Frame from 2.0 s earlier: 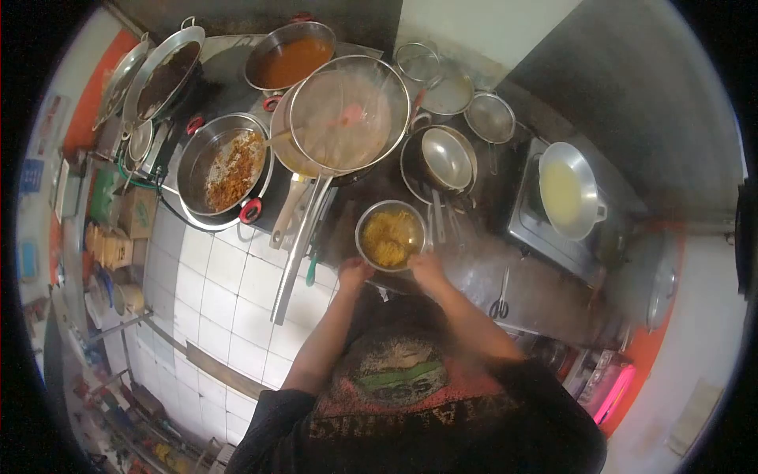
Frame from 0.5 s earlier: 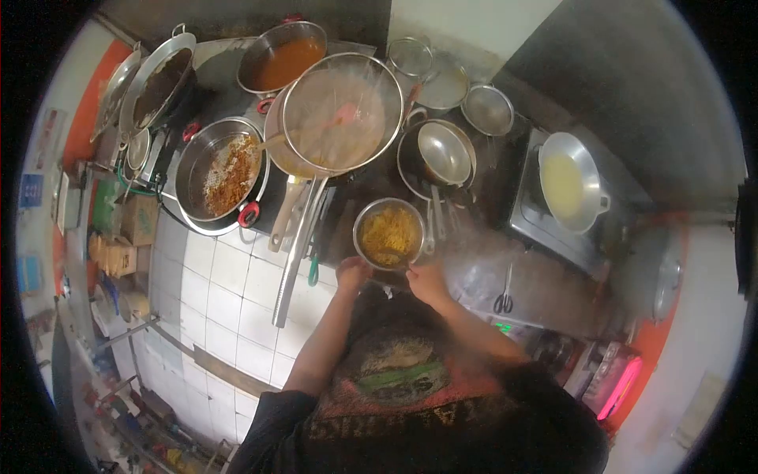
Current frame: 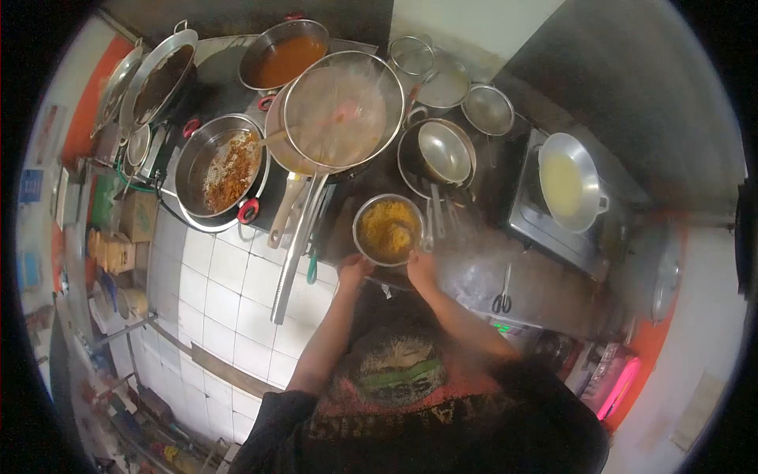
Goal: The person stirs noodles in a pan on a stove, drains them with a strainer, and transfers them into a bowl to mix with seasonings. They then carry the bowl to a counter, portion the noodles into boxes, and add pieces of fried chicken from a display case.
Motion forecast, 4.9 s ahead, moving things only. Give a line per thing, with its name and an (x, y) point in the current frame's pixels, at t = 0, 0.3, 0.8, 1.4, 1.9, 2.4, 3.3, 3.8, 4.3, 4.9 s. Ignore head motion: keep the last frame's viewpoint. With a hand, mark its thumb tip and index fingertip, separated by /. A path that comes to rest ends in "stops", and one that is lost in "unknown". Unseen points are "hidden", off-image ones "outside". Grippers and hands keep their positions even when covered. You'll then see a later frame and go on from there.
metal serving spoon: (400, 230) (394, 230) (399, 236) (403, 227) (388, 253) (399, 241) (409, 232) (403, 236) (395, 242) (386, 241)
right hand: (408, 256)/(410, 257) (400, 248)/(403, 250) (404, 250)/(407, 250) (412, 243)/(414, 243) (398, 264)/(400, 258) (411, 253)/(412, 248) (415, 240)/(416, 237) (412, 250)/(414, 240) (399, 252)/(396, 258) (392, 250)/(389, 256)

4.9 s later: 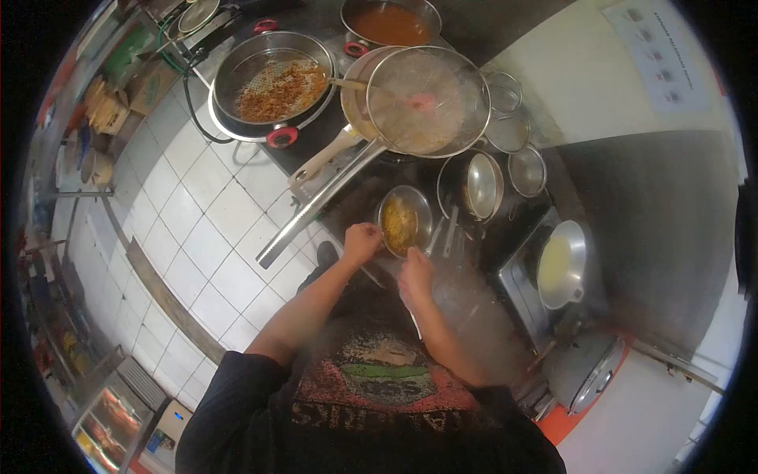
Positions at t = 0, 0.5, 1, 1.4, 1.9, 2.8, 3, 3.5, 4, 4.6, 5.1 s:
left hand: (380, 233)/(379, 236) (383, 234)/(382, 238) (377, 232)/(377, 237) (374, 236)/(373, 240) (369, 238)/(366, 240) (375, 236)/(373, 237) (379, 236)/(376, 237) (381, 239)/(379, 241) (382, 238)/(378, 240) (382, 240)/(377, 242) (364, 235)/(361, 236)
right hand: (411, 249)/(403, 252) (417, 253)/(411, 252) (422, 251)/(419, 251) (425, 246)/(419, 249) (425, 249)/(427, 246) (396, 250)/(400, 243) (403, 258)/(405, 254) (389, 254)/(391, 251) (405, 248)/(410, 248) (416, 247)/(414, 248) (420, 258)/(413, 257)

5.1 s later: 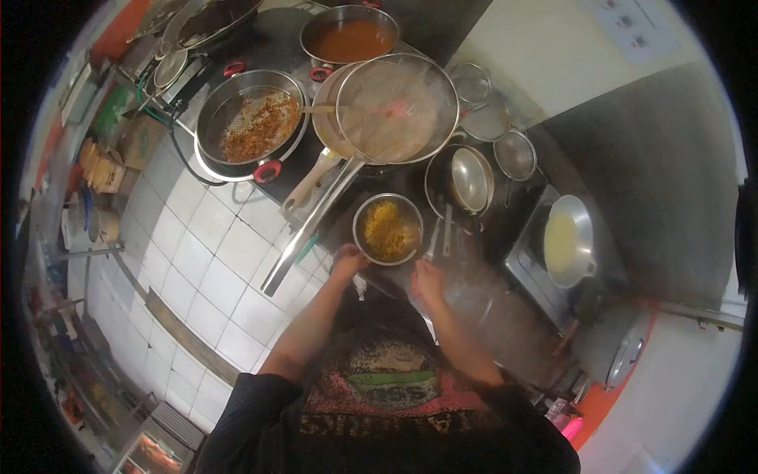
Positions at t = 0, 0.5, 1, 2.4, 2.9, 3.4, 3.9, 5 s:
steel mixing bowl of noodles: (388, 229) (385, 229) (394, 231) (373, 272) (325, 376) outside outside outside
metal serving spoon: (409, 244) (391, 254) (406, 252) (396, 284) (346, 351) outside outside outside
left hand: (363, 250)/(360, 251) (361, 255)/(357, 253) (373, 259)/(372, 260) (353, 302)/(350, 297) (340, 411)/(336, 402) outside outside outside
right hand: (418, 263)/(412, 262) (399, 272)/(401, 262) (404, 264)/(405, 266) (399, 294)/(402, 278) (350, 354)/(345, 344) outside outside outside

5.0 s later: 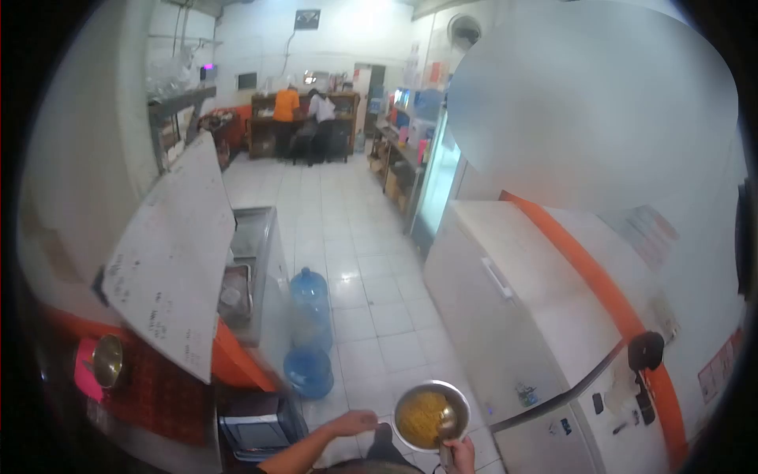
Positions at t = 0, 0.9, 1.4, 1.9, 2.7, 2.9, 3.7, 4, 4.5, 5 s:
steel mixing bowl of noodles: (431, 416) (399, 218) (360, 182) (306, 163) (246, 146) (229, 148) (175, 157) (167, 165) stops
metal serving spoon: (447, 437) (410, 222) (371, 183) (314, 161) (253, 141) (236, 145) (180, 154) (172, 163) (166, 165) (164, 165)
left hand: (378, 425)/(376, 425) (338, 244)/(337, 245) (322, 247)/(320, 253) unknown
right hand: (450, 443)/(451, 434) (413, 223)/(414, 222) (372, 182)/(371, 182) unknown

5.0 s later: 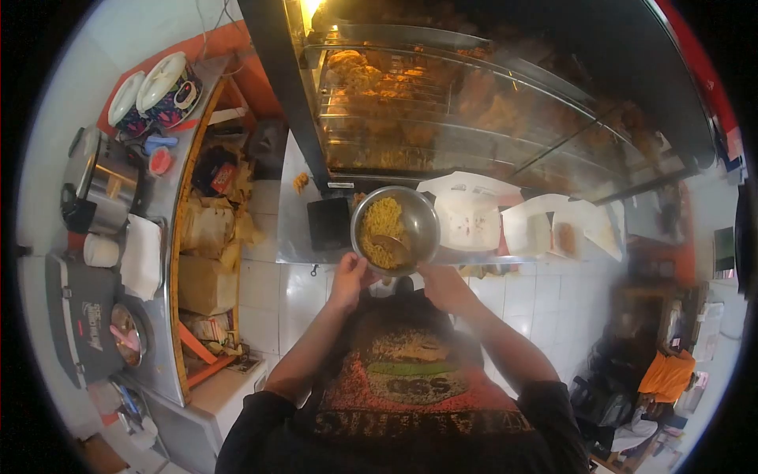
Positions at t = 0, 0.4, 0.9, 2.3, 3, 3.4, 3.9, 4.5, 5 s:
metal serving spoon: (396, 249) (397, 237) (404, 242) (408, 234) (406, 241) (410, 254) (418, 233) (402, 250) (403, 250)
right hand: (431, 276)/(421, 259) (421, 269)/(416, 254) (432, 273)/(428, 261) (420, 258)/(417, 251) (425, 269)/(419, 262) (423, 288)/(425, 276) (424, 260)/(423, 254) (408, 276)/(409, 277) (420, 260)/(419, 262)

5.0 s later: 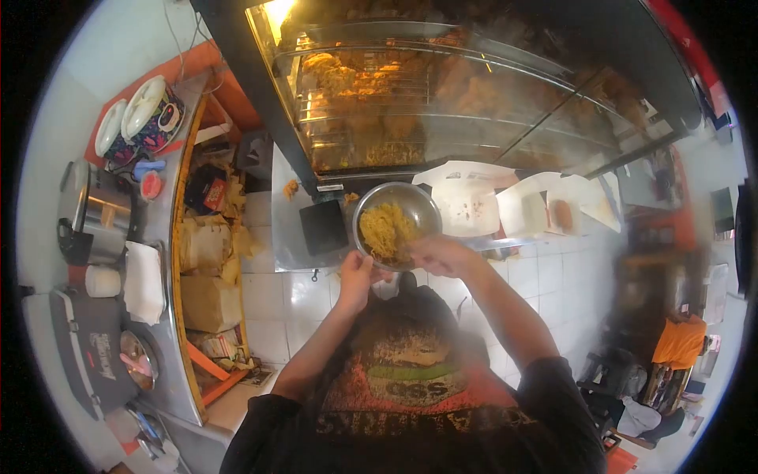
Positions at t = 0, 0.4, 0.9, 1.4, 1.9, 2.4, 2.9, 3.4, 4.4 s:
metal serving spoon: (398, 244) (422, 240) (400, 225) (399, 245) (401, 235) (403, 247) (401, 224) (397, 247) (437, 249)
right hand: (416, 252)/(416, 255) (443, 248)/(427, 239) (406, 254)/(407, 245) (412, 276)/(412, 276) (426, 264)/(416, 248) (413, 273)/(415, 274) (405, 257)/(409, 251) (410, 269)/(408, 270) (453, 260)/(440, 248)

